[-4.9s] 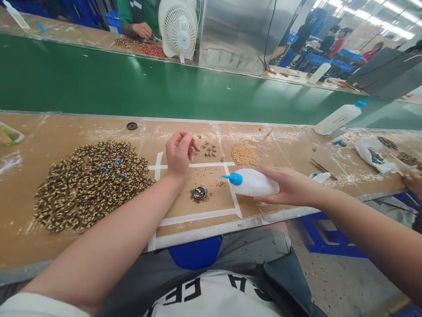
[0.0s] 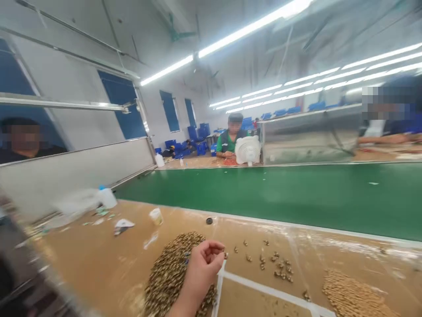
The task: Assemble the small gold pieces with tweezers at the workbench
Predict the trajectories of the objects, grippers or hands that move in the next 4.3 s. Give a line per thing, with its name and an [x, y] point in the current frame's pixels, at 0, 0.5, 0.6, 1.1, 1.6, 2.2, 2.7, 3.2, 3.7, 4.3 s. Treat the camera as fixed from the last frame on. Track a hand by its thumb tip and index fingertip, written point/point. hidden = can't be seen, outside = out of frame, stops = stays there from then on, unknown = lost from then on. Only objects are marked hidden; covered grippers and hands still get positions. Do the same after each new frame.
metal tweezers: hidden outside outside outside outside outside [324, 242] [325, 257] [329, 266] [321, 273]
left hand: [222, 247]/[222, 244] [253, 234]/[253, 233] [254, 242]/[252, 241] [251, 241]/[252, 236] [253, 238]/[259, 238] [261, 250]/[268, 250] [268, 250]/[273, 255] [281, 262]/[284, 276] [285, 262]/[287, 277] [284, 254]/[283, 274]

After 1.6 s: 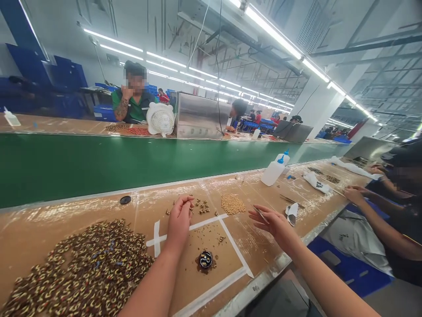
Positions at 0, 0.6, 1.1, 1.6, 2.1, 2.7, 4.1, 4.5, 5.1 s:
metal tweezers: [262, 216] [242, 227] [229, 184] [227, 194] [233, 195] [233, 200] [240, 202] stops
left hand: [190, 202]/[193, 200] [198, 208]/[201, 206] [201, 206]/[203, 208] [211, 208]/[212, 217] [212, 207]/[213, 217] [212, 202]/[211, 216] [216, 202]/[216, 213] stops
right hand: [260, 212]/[251, 206] [233, 232]/[233, 231] [222, 187]/[223, 192] [222, 197]/[225, 204] [224, 200]/[224, 205] [223, 205]/[219, 205] [225, 205]/[222, 206] [223, 206]/[221, 207] [222, 206]/[219, 206]

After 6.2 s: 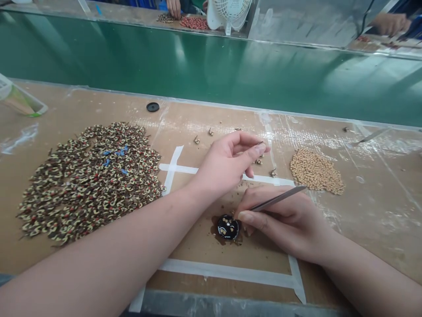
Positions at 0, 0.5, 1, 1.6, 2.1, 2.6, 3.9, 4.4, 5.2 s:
metal tweezers: [270, 203] [309, 160] [354, 247] [329, 126] [309, 131] [317, 130] [323, 130] [298, 131] [346, 112]
left hand: [265, 146]/[260, 149] [270, 147]/[263, 145] [257, 146]/[255, 143] [263, 149]/[261, 144] [270, 153]/[257, 148] [269, 153]/[255, 148] [266, 152]/[243, 151] [254, 151]/[257, 153] [155, 184]/[155, 190]
right hand: [238, 213]/[245, 231] [306, 148]/[292, 167] [273, 231]/[271, 265] [328, 110]/[307, 138] [304, 120]/[290, 142] [300, 123]/[284, 144] [297, 124]/[280, 149] [283, 130]/[281, 151] [334, 109]/[305, 136]

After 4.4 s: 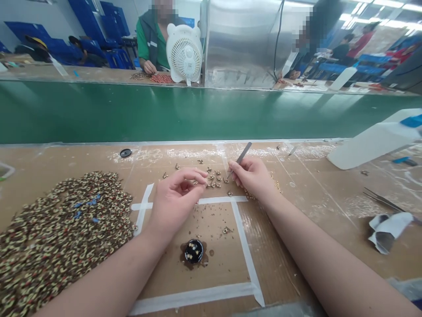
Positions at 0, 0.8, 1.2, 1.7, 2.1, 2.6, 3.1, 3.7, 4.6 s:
metal tweezers: [239, 160] [257, 148] [251, 151] [253, 152] [250, 153] [247, 154] [239, 158] [238, 158] hidden
small gold piece: hidden hidden hidden [189, 190] [207, 183] [205, 183] [205, 182] [210, 182] [210, 182]
left hand: [203, 184]/[205, 186] [127, 227]/[129, 232] [136, 226]/[129, 231] [191, 186]/[179, 191] [206, 178]/[207, 185] [204, 180]/[206, 185] [205, 180]/[209, 186] [208, 179]/[208, 190] [209, 176]/[207, 193]
right hand: [230, 161]/[233, 176] [248, 148]/[243, 164] [244, 150]/[248, 165] [246, 149]/[251, 164] [244, 153]/[248, 166] [239, 155]/[243, 168] [232, 162]/[241, 174] [231, 161]/[242, 173] [220, 184]/[214, 183]

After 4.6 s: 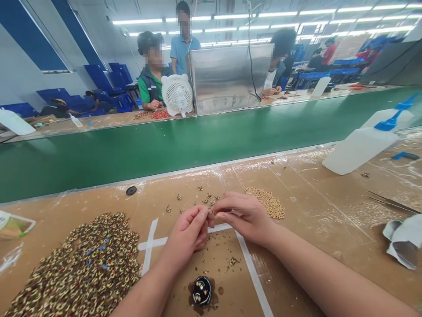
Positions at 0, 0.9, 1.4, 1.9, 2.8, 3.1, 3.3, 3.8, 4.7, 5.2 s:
metal tweezers: hidden [231, 197] [229, 204] [223, 223] [209, 263] [209, 264] [209, 264] [227, 221] [232, 192] [231, 194]
small gold piece: [210, 212] [214, 216] [206, 213] [200, 210] [209, 209] [208, 208] [210, 209] [210, 210] [214, 216] [213, 215]
left hand: [208, 207]/[209, 223] [214, 214]/[212, 230] [203, 216]/[186, 232] [199, 207]/[200, 208] [209, 211]/[210, 207] [208, 210]/[208, 209] [209, 212]/[209, 208] [211, 212]/[211, 207] [215, 215]/[209, 210] [214, 216]/[206, 213]
right hand: [217, 216]/[212, 215] [219, 198]/[222, 214] [218, 202]/[218, 221] unknown

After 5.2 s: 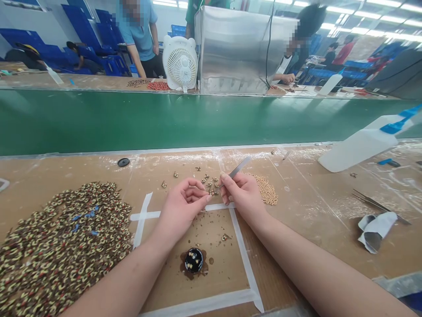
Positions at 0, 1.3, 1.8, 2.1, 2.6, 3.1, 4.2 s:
metal tweezers: [232, 175] [235, 164] [235, 163] [241, 161] [242, 160] [225, 178] [225, 177]
left hand: [212, 195]/[203, 192] [122, 188]/[123, 191] [105, 197]/[105, 205] [100, 202]/[100, 206] [102, 206]/[103, 208] [214, 191]/[206, 196] [204, 187]/[203, 189]
right hand: [220, 174]/[219, 187] [227, 160]/[227, 175] [228, 161]/[229, 176] [234, 159]/[231, 173] [233, 159]/[231, 174] [214, 185]/[212, 191] [212, 184]/[212, 190]

